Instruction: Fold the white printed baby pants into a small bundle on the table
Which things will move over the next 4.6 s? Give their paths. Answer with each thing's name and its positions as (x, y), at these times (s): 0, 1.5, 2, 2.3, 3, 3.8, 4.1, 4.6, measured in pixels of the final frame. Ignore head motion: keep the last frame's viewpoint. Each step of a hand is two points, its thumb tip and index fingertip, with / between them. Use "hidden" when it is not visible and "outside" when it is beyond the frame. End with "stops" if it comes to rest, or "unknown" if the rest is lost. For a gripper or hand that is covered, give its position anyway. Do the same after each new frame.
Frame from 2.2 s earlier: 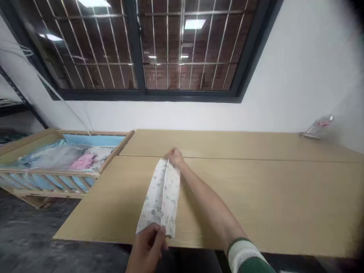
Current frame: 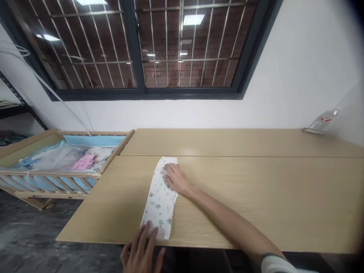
white printed baby pants: (161, 197) (174, 186) (175, 186) (175, 186) (175, 186) (177, 184) (177, 179) (177, 174)
left hand: (155, 244)/(158, 228) (166, 166)/(168, 167) (181, 208)/(175, 194) (181, 214)/(176, 203) (181, 214)/(177, 199) (164, 197)/(168, 196) (167, 195)/(169, 189) (167, 172)/(166, 173)
right hand: (166, 175)/(162, 169) (180, 166)/(179, 167) (176, 170)/(174, 164) (161, 203)/(153, 193) (167, 177)/(163, 167) (186, 204)/(180, 192) (186, 184)/(184, 184) (186, 168)/(186, 169)

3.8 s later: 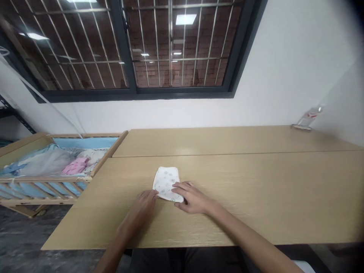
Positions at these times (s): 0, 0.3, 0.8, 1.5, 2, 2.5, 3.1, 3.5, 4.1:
white printed baby pants: (167, 184) (167, 179) (168, 174) (169, 171) (169, 171) (170, 172) (171, 170) (172, 177) (172, 178)
left hand: (155, 197)/(159, 196) (158, 196)/(160, 189) (159, 172)/(158, 174) (173, 175)/(169, 163) (168, 177)/(161, 165) (169, 183)/(165, 168) (164, 169)/(159, 163) (166, 178)/(164, 172) (168, 179)/(165, 176)
right hand: (177, 203)/(171, 191) (177, 183)/(175, 184) (178, 167)/(178, 168) (167, 178)/(165, 164) (172, 173)/(175, 163) (175, 181)/(173, 166) (180, 165)/(183, 161) (178, 167)/(181, 165) (179, 165)/(179, 163)

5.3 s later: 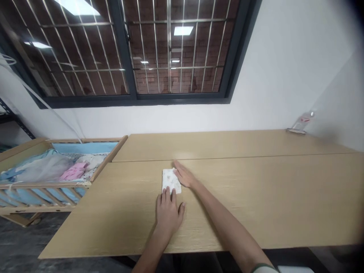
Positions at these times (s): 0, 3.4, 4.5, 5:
white printed baby pants: (171, 180) (155, 231) (176, 213) (176, 198)
left hand: (181, 202)/(176, 188) (112, 218)/(108, 230) (170, 192)/(164, 180) (171, 175)/(164, 166)
right hand: (174, 169)/(173, 160) (185, 204)/(182, 195) (188, 185)/(185, 178) (185, 170)/(184, 164)

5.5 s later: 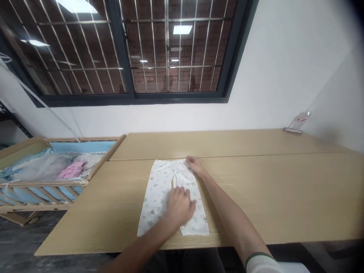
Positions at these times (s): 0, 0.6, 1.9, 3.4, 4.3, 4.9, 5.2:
white printed baby pants: (169, 193) (170, 193) (156, 199) (156, 198) (156, 198) (158, 200) (160, 206)
left hand: (193, 198)/(187, 193) (203, 221)/(203, 226) (138, 228)/(139, 238) (160, 251)/(158, 231) (148, 235)/(149, 224) (145, 245)/(152, 237) (142, 249)/(155, 247)
right hand: (186, 160)/(186, 157) (184, 161)/(186, 159) (154, 161)/(154, 158) (151, 182)/(146, 175) (160, 189)/(157, 188) (168, 255)/(160, 228) (171, 248)/(166, 241)

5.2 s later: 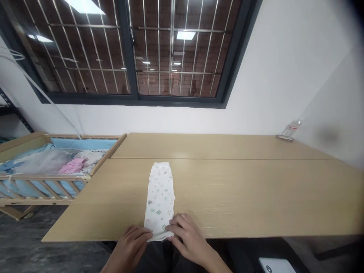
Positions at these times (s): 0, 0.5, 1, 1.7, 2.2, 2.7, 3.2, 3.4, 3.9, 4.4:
white printed baby pants: (160, 200) (163, 197) (165, 181) (165, 180) (166, 178) (164, 179) (164, 179) (164, 179) (164, 179) (165, 182)
left hand: (144, 237)/(155, 235) (151, 225)/(155, 220) (157, 176)/(157, 179) (159, 176)/(157, 169) (159, 176)/(157, 170) (172, 206)/(168, 196) (173, 205)/(168, 192) (170, 206)/(168, 193) (152, 193)/(156, 194) (154, 194)/(158, 190)
right hand: (170, 236)/(165, 230) (174, 220)/(169, 220) (172, 170)/(173, 175) (169, 165)/(167, 162) (171, 165)/(169, 164) (154, 192)/(146, 183) (158, 173)/(154, 166) (161, 171)/(159, 162) (171, 197)/(168, 183) (173, 195)/(169, 189)

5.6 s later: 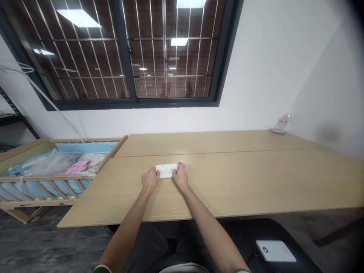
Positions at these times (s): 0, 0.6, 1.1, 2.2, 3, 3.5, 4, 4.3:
left hand: (157, 170)/(155, 171) (170, 175)/(167, 165) (163, 174)/(159, 166) (161, 170)/(161, 168) (163, 184)/(158, 181) (178, 194)/(172, 182) stops
right hand: (176, 169)/(178, 163) (164, 175)/(163, 166) (170, 171)/(173, 163) (174, 164)/(176, 158) (168, 161)/(168, 158) (158, 189)/(151, 184) (163, 174)/(159, 168) (163, 170)/(162, 164)

